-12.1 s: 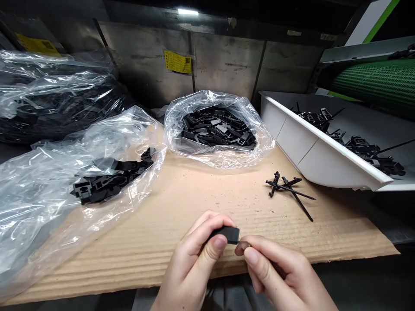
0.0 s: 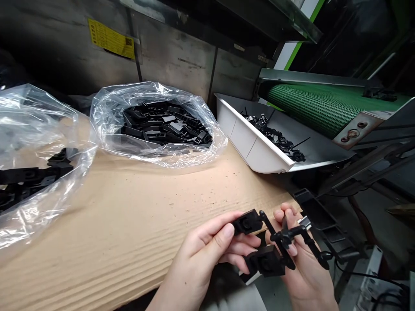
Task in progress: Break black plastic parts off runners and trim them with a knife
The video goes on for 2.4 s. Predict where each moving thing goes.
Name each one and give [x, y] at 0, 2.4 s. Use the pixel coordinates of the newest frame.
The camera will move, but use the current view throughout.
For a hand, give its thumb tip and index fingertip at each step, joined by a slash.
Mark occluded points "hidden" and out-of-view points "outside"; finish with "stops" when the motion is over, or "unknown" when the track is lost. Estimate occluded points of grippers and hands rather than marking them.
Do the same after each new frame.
metal trimming knife: [263, 263] [265, 230]
black runner with molded parts: [283, 239] [215, 214]
black plastic part: [246, 222] [192, 223]
left hand: [239, 225]/[248, 214] [185, 212]/[202, 199]
right hand: [287, 211]/[284, 209] [236, 217]/[235, 204]

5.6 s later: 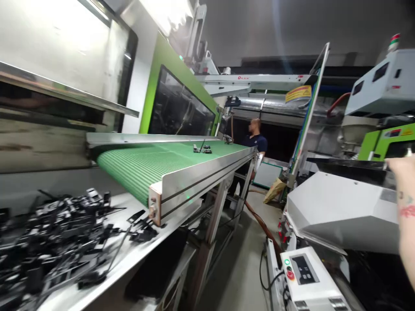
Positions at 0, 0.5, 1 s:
right hand: [398, 135]/[399, 136] outside unknown

